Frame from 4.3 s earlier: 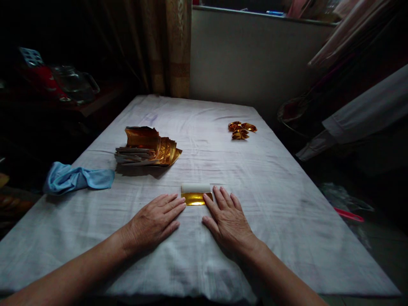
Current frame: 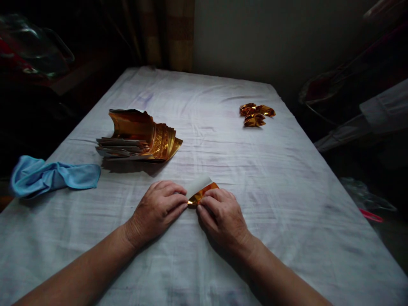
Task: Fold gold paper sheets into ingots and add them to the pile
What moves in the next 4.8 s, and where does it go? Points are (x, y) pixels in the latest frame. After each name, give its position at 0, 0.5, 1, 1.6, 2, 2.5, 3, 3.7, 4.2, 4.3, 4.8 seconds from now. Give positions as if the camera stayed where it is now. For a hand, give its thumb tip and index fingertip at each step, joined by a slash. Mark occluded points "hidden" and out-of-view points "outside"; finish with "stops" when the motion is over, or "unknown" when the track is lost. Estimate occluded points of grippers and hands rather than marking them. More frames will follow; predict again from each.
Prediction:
left hand: (186, 203)/(188, 203) (187, 201)/(187, 202) (188, 199)/(185, 204) (188, 198)/(185, 203) (189, 198)/(185, 203) (189, 198)/(191, 199) (190, 198)/(193, 199) (198, 202)/(193, 199) (185, 197)/(190, 197) (182, 196)/(188, 196) (195, 222)/(200, 205)
right hand: (199, 205)/(199, 209) (199, 200)/(200, 206) (198, 199)/(200, 204) (198, 198)/(200, 204) (198, 198)/(200, 202) (201, 201)/(201, 205) (201, 211)/(192, 203) (210, 214)/(199, 204) stops

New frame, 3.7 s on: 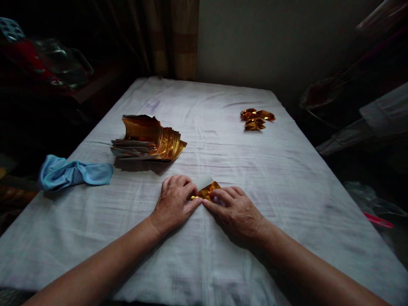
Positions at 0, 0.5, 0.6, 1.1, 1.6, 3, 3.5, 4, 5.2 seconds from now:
left hand: (200, 199)/(196, 196) (189, 194)/(193, 194) (186, 193)/(191, 193) (197, 216)/(202, 201) (186, 214)/(192, 201) (201, 198)/(200, 198) (200, 194)/(200, 197) (200, 206)/(204, 203) (201, 209)/(208, 201)
right hand: (212, 210)/(201, 201) (212, 210)/(203, 203) (212, 210)/(203, 203) (212, 210)/(202, 201) (212, 211)/(202, 202) (219, 204)/(211, 194) (217, 197)/(212, 191) (214, 207)/(210, 207) (223, 205)/(214, 199)

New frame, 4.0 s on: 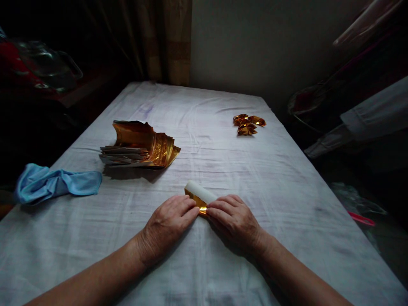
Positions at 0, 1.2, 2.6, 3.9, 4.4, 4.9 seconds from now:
left hand: (195, 214)/(199, 212) (196, 218)/(203, 208) (196, 219)/(206, 208) (198, 219)/(205, 206) (198, 219)/(204, 208) (198, 220)/(204, 210)
right hand: (209, 215)/(205, 215) (218, 213)/(209, 207) (210, 199)/(210, 203) (211, 201)/(208, 201) (214, 200)/(209, 201) (207, 212)/(199, 199)

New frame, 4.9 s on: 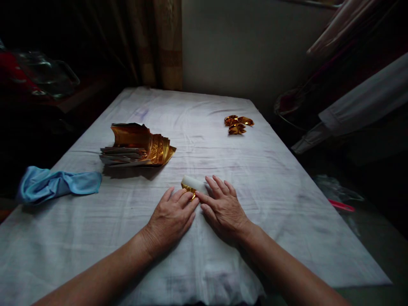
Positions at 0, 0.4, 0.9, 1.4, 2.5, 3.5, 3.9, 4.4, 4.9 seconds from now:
left hand: (194, 212)/(200, 202) (194, 212)/(200, 202) (193, 212)/(199, 204) (193, 213)/(198, 205) (183, 198)/(187, 193) (186, 195)/(187, 195) (185, 191)/(185, 189) (184, 191)/(186, 189) (187, 196)/(191, 193)
right hand: (202, 205)/(195, 193) (203, 205)/(196, 191) (201, 208)/(195, 196) (201, 213)/(195, 197) (203, 204)/(197, 198) (205, 196)/(202, 197) (206, 189)/(205, 186) (204, 190)/(204, 190) (194, 207)/(188, 190)

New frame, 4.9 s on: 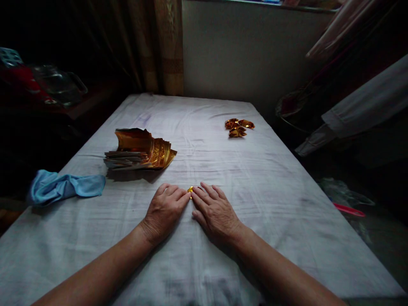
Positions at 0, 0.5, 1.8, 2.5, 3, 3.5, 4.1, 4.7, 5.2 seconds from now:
gold foil paper sheet: (191, 192) (195, 193) (197, 194) (193, 191) (192, 194) (193, 189) (197, 185) (194, 187) (193, 187)
left hand: (187, 199)/(191, 196) (180, 212)/(185, 199) (185, 193)/(184, 199) (187, 180)/(186, 174) (190, 184)/(188, 181) (194, 175)/(192, 170) (198, 211)/(204, 199) (192, 213)/(199, 203) (190, 214)/(196, 204)
right hand: (194, 209)/(189, 193) (210, 216)/(204, 196) (209, 205)/(204, 197) (205, 193)/(203, 196) (200, 205)/(198, 193) (202, 196)/(199, 192) (208, 194)/(200, 184) (205, 201)/(201, 203) (202, 200)/(197, 200)

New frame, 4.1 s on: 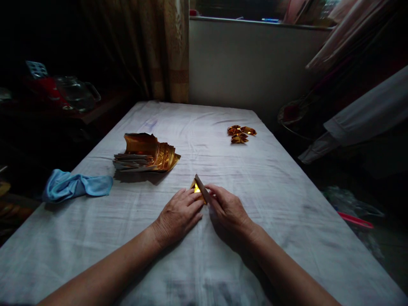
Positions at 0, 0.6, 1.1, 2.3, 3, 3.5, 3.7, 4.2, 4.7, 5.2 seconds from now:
left hand: (200, 214)/(207, 202) (195, 215)/(201, 206) (192, 216)/(199, 208) (190, 212)/(197, 204) stops
right hand: (211, 198)/(203, 188) (207, 205)/(203, 207) (204, 203)/(199, 203) (200, 197)/(202, 200) (199, 197)/(202, 199) (200, 197)/(201, 199) (200, 197)/(201, 199) (198, 199)/(201, 200) (201, 197)/(201, 197) (196, 197)/(202, 197)

